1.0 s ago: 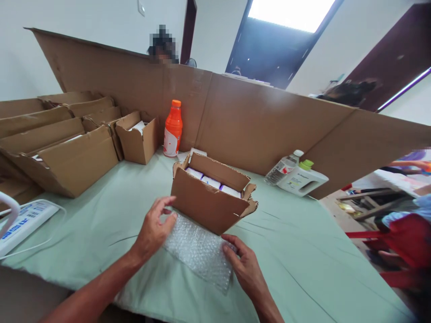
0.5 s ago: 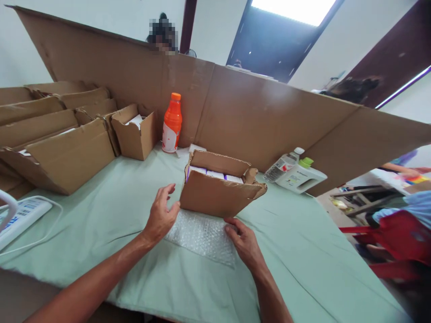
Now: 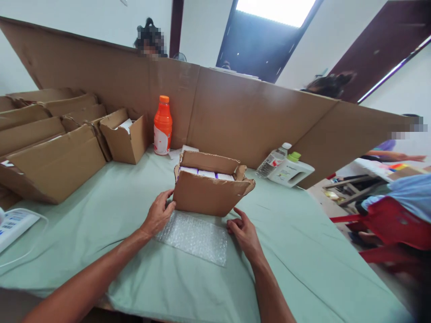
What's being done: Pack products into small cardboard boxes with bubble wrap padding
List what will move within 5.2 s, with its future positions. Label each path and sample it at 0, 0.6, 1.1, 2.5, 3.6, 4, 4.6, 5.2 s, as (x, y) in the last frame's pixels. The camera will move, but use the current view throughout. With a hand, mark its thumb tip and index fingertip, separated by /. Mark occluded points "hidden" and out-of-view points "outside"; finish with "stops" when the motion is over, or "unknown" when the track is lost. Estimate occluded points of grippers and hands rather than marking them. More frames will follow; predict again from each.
large bubble wrap sheet: (193, 237) (194, 236) (192, 245) (190, 243) (196, 255) (195, 262) (211, 167) (213, 173)
left hand: (172, 201)/(174, 189) (164, 216)/(169, 206) (157, 230)/(168, 227) (178, 202)/(178, 184) (164, 238)/(165, 217) (169, 254)/(172, 253) (186, 160)/(188, 159) (190, 167)/(184, 168)
right hand: (229, 220)/(231, 209) (225, 226)/(225, 220) (221, 233)/(216, 226) (220, 213)/(223, 205) (227, 244)/(226, 233) (224, 262)/(218, 255) (236, 173)/(232, 169) (235, 174)/(233, 180)

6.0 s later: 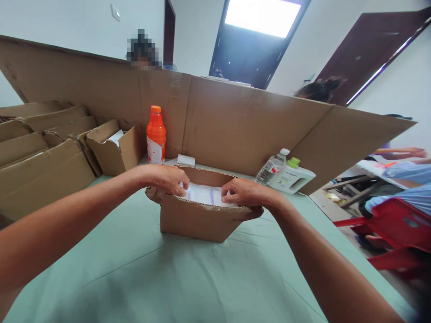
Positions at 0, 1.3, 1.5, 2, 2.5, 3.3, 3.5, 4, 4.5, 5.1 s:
open cardboard box of purple-white packs: (203, 211) (203, 211) (203, 208) (205, 228) (178, 229) (106, 206) (79, 197) (67, 179) (63, 185) (63, 185)
large bubble wrap sheet: (205, 195) (202, 192) (203, 192) (203, 217) (178, 212) (102, 192) (73, 187) (64, 169) (61, 173) (61, 173)
left hand: (180, 192)/(183, 194) (154, 209)/(148, 187) (166, 206)/(159, 181) (164, 235)/(160, 200) (136, 241)/(134, 211) (87, 264)/(63, 241) (77, 259)/(45, 240) (92, 234)/(67, 215) (83, 235)/(63, 221) (101, 238)/(98, 219)
right hand: (228, 198)/(225, 202) (247, 223)/(252, 209) (224, 218)/(232, 204) (224, 245)/(236, 223) (206, 237)/(215, 217) (145, 209)/(153, 192) (125, 194)/(136, 176) (109, 198)/(110, 186) (101, 218)/(103, 203) (117, 286)/(114, 259)

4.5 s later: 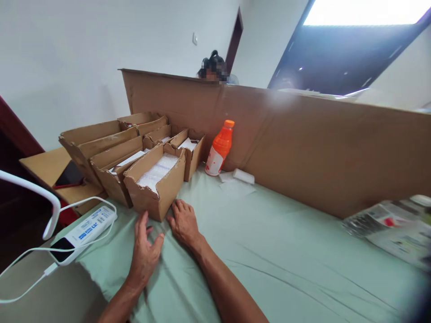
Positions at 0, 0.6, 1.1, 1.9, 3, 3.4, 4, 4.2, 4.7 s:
left hand: (160, 231)/(148, 212) (172, 238)/(168, 218) (175, 247)/(177, 234) (177, 252)/(181, 243) (217, 265)/(225, 257) (221, 255)/(227, 248) (230, 262)/(234, 249) (231, 267)/(235, 251) (227, 305)/(238, 283)
right hand: (168, 217)/(171, 204) (181, 293)/(180, 264) (186, 301)/(185, 275) (251, 267)/(246, 251) (261, 268)/(255, 252) unknown

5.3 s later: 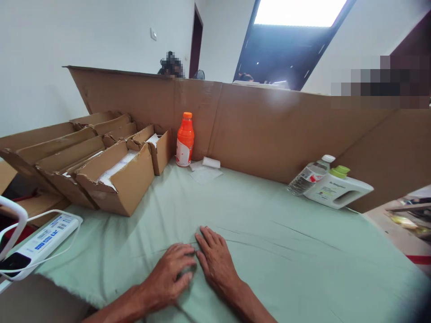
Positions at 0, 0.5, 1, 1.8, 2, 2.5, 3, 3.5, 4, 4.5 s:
light green tablecloth: (222, 235) (222, 235) (222, 235) (222, 235) (221, 235) (221, 235) (220, 235) (218, 237) (218, 238) (226, 248)
left hand: (188, 270)/(196, 261) (161, 218)/(163, 206) (146, 243)/(150, 225) (74, 261)/(91, 249) (50, 288)/(80, 267) (53, 282)/(65, 279) (53, 280)/(61, 280) (53, 281)/(59, 284) unknown
right hand: (199, 249)/(195, 234) (198, 252)/(193, 236) (199, 261)/(193, 243) (179, 276)/(172, 265) outside/(126, 301) (119, 316)/(121, 312) (120, 310)/(116, 316) (116, 317)/(113, 322) outside outside

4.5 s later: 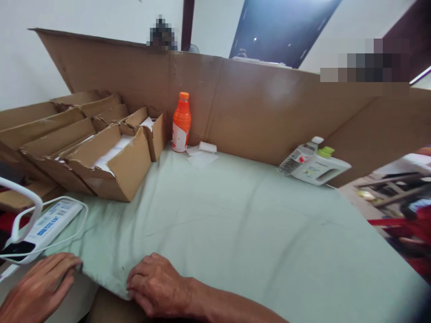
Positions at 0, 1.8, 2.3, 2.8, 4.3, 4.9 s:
light green tablecloth: (226, 224) (215, 227) (221, 208) stops
small bubble wrap piece: hidden hidden hidden hidden (204, 145) (196, 150)
left hand: (72, 270)/(83, 263) outside/(252, 293) (228, 283)/(232, 263) (183, 208)/(186, 203) (181, 197)/(185, 192) (176, 185)/(178, 184)
right hand: (131, 297)/(133, 294) (291, 245)/(292, 234) unknown

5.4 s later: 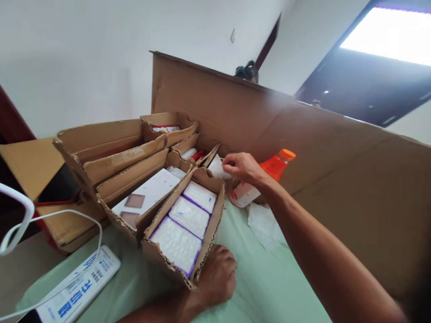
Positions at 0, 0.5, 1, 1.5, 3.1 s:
small bubble wrap piece: (219, 168) (268, 253) stops
folded white padding piece: (176, 172) (176, 172) (176, 170) (188, 153) (272, 251)
small white padding piece: (189, 153) (189, 153) hidden hidden (266, 164)

